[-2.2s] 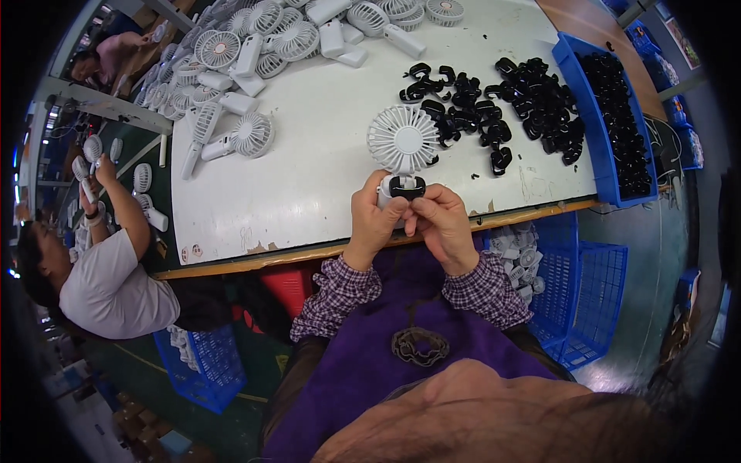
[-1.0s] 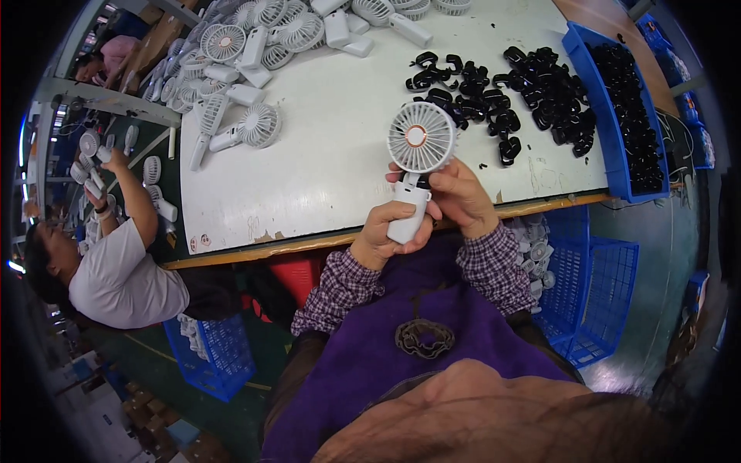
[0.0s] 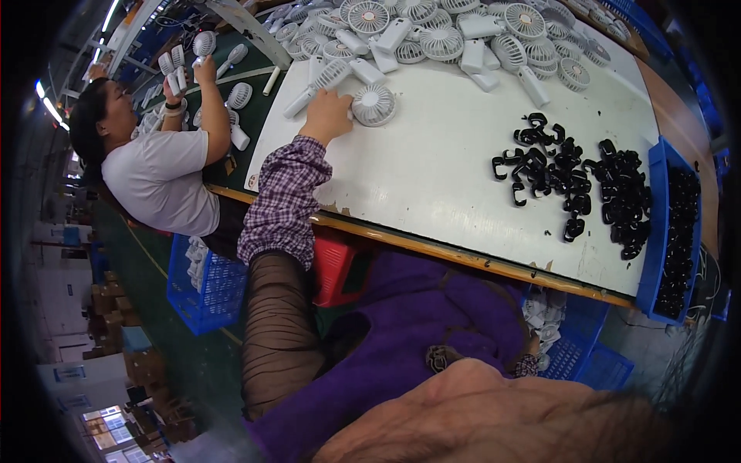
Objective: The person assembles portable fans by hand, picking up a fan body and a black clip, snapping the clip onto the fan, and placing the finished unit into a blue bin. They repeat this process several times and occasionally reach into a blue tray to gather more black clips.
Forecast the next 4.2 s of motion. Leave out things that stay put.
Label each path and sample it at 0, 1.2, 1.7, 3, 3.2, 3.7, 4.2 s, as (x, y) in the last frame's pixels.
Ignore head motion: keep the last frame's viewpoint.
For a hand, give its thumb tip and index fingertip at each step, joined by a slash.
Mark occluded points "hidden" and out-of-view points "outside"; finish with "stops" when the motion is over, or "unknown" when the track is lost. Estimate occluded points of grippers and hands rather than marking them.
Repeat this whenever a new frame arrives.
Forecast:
white handheld fan: (361, 105) (430, 191) (437, 162) (515, 209) (502, 205) (574, 315) hidden
left hand: (345, 121)/(346, 104) (428, 207)/(427, 208) (440, 187)/(439, 179) (486, 216)/(504, 245) (478, 235)/(494, 253) (509, 272)/(514, 268) (346, 107)/(317, 100)
right hand: (527, 330)/(532, 327) (496, 163)/(505, 167) (494, 168)/(501, 168) (527, 180)/(532, 163) (513, 217)/(505, 186) (571, 327)/(584, 275) (525, 339)/(530, 336)

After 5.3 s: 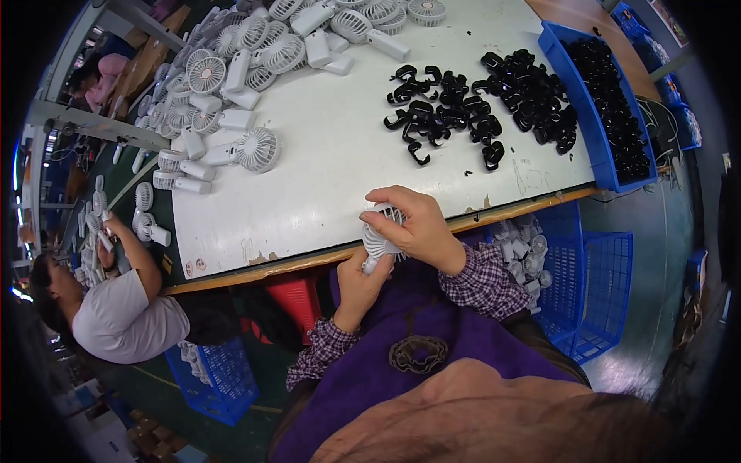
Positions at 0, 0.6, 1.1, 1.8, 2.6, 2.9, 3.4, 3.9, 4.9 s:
white handheld fan: (381, 237) (334, 171) (387, 168) (403, 181) (543, 235) hidden hidden hidden hidden
black plastic clip: hidden (417, 152) (389, 196) (400, 197) hidden hidden hidden hidden hidden
white handheld fan: (179, 182) (179, 182) (179, 182) (179, 182) (179, 182) (179, 182) (220, 218) (401, 213) (326, 200)
left hand: (388, 259)/(386, 252) (348, 199)/(350, 191) (396, 201)/(386, 198) (385, 188)/(425, 214) (385, 215)/(390, 215) (186, 190)/(188, 199) (242, 228)/(235, 212) (408, 238)/(404, 234) (330, 217)/(336, 219)
right hand: (371, 217)/(374, 198) (419, 163)/(422, 161) (403, 211)/(403, 211) (408, 146)/(406, 124) (541, 250)/(520, 220) (527, 255)/(521, 256) (528, 241)/(526, 242) (431, 198)/(429, 156) (391, 137)/(406, 134)

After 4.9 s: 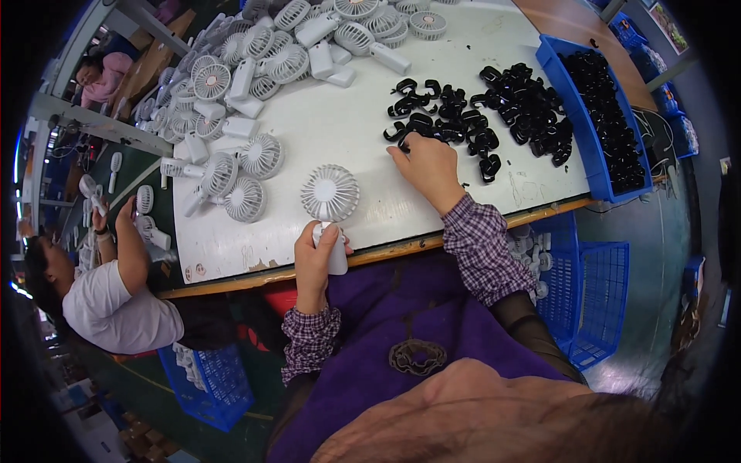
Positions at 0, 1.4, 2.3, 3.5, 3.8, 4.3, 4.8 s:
white handheld fan: (330, 210) (409, 224) (530, 241) hidden hidden hidden hidden
black plastic clip: (404, 144) (404, 243) hidden hidden hidden hidden hidden
white handheld fan: (213, 182) (213, 182) (213, 182) (428, 223) (404, 233) (337, 193) (375, 181)
black plastic clip: hidden hidden hidden (395, 132) (395, 132) (389, 136) (366, 209)
left hand: (334, 226)/(339, 228) (398, 218)/(419, 258) (412, 246)/(420, 243) (425, 250)/(408, 222) (409, 248)/(395, 246) (314, 215)/(335, 209) (373, 211)/(369, 207)
right hand: (395, 150)/(409, 147) (421, 199)/(400, 160) (531, 257)/(511, 221) (434, 212)/(438, 187) (409, 204)/(403, 187) (400, 144)/(400, 143) (383, 221)/(385, 225)

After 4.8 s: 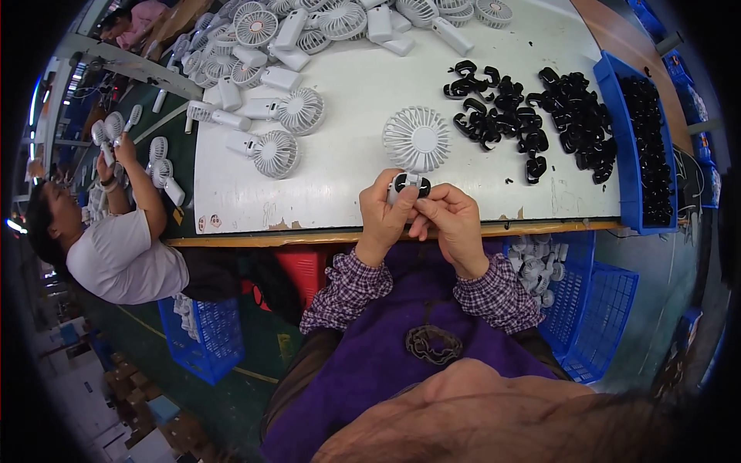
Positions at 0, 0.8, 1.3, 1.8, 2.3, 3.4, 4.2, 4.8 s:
white handheld fan: (413, 156) (436, 175) (414, 184) hidden hidden hidden hidden hidden
black plastic clip: (411, 185) (441, 189) (492, 230) hidden hidden hidden hidden hidden
white handheld fan: (266, 152) (266, 152) (266, 152) (266, 152) (266, 152) (422, 214) (440, 168) (436, 177)
black plastic clip: hidden hidden hidden hidden hidden hidden (478, 193) (430, 206)
left hand: (415, 188)/(408, 183) (424, 197)/(453, 215) (444, 215)/(472, 247) (441, 236)/(445, 246) (233, 169)/(238, 143) (438, 237)/(428, 237) (451, 204)/(443, 189) (442, 208)/(434, 204)
right hand: (423, 200)/(424, 204) (456, 146)/(455, 125) (484, 234)/(474, 197) (512, 296)/(513, 301) (510, 262)/(503, 263) (469, 201)/(473, 184) (489, 205)/(488, 202) (485, 210)/(484, 192)

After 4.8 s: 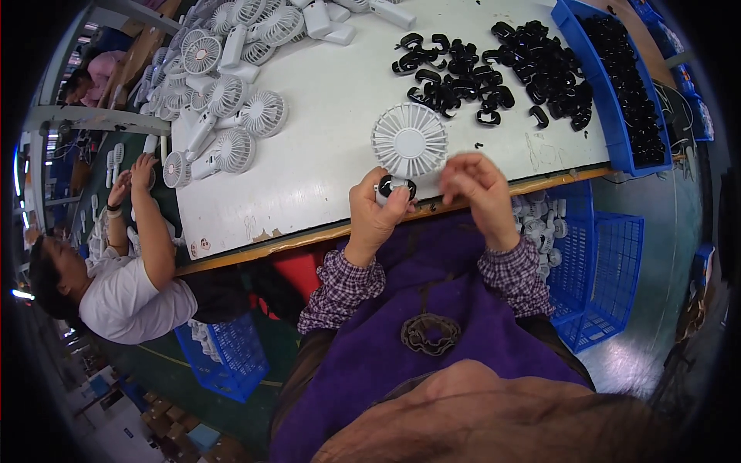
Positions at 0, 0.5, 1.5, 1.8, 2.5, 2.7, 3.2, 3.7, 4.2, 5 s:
white handheld fan: (405, 156) (413, 162) (572, 234) hidden hidden hidden hidden hidden hidden hidden
black plastic clip: (397, 186) (416, 175) hidden hidden hidden hidden hidden hidden hidden hidden
white handheld fan: (225, 154) (225, 154) (225, 154) (225, 154) (268, 156) (396, 187) (428, 202) (385, 129) (406, 143) (425, 159)
black plastic clip: hidden hidden hidden hidden hidden hidden hidden (479, 125) (404, 173) (425, 174)
left hand: (408, 187)/(402, 184) (395, 169)/(437, 190) (458, 229)/(464, 236) (346, 172)/(352, 175) (275, 179)/(252, 164) (392, 210)/(370, 185) (431, 224)/(416, 215) (382, 157)/(389, 148) (407, 171)/(401, 174) (411, 195)/(439, 203)
right hand: (455, 179)/(451, 161) (423, 121)/(423, 103) (571, 247)/(560, 234) (543, 225)/(540, 224) (580, 218)/(574, 210) (489, 192)/(498, 142) (427, 177)/(420, 161) (479, 134)/(481, 136) (423, 195)/(424, 196) (440, 165)/(422, 137)

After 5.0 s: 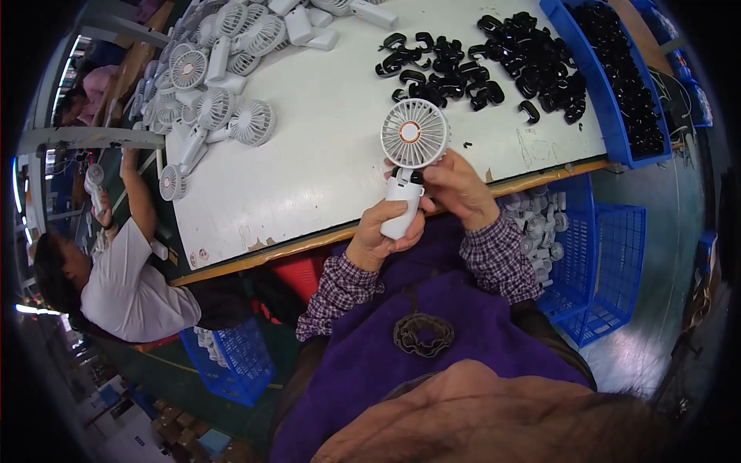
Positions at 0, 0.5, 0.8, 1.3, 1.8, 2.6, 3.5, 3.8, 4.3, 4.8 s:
white handheld fan: (410, 162) (556, 229) hidden hidden hidden hidden hidden hidden hidden hidden
white handheld fan: (210, 120) (210, 120) (210, 120) (210, 120) (243, 140) (399, 179) (394, 140) (400, 157) (428, 155) (471, 170)
black plastic clip: hidden hidden hidden hidden hidden hidden (398, 170) (391, 189) (422, 168) (463, 190)
left hand: (400, 199)/(429, 205) (478, 250)/(487, 243) (450, 228)/(457, 234) (202, 158)/(186, 148) (261, 162)/(236, 154) (387, 192)/(392, 196) (412, 177)/(394, 165) (402, 183)/(398, 180) (408, 179)/(442, 196) (446, 210)/(479, 228)
right hand: (426, 166)/(409, 139) (534, 245)/(525, 207) (527, 225)/(539, 216) (519, 197)/(516, 199) (557, 196)/(551, 196) (502, 149)/(498, 126) (426, 172)/(418, 179) (436, 177)/(430, 167) (442, 125)/(432, 111) (483, 193)/(455, 163)

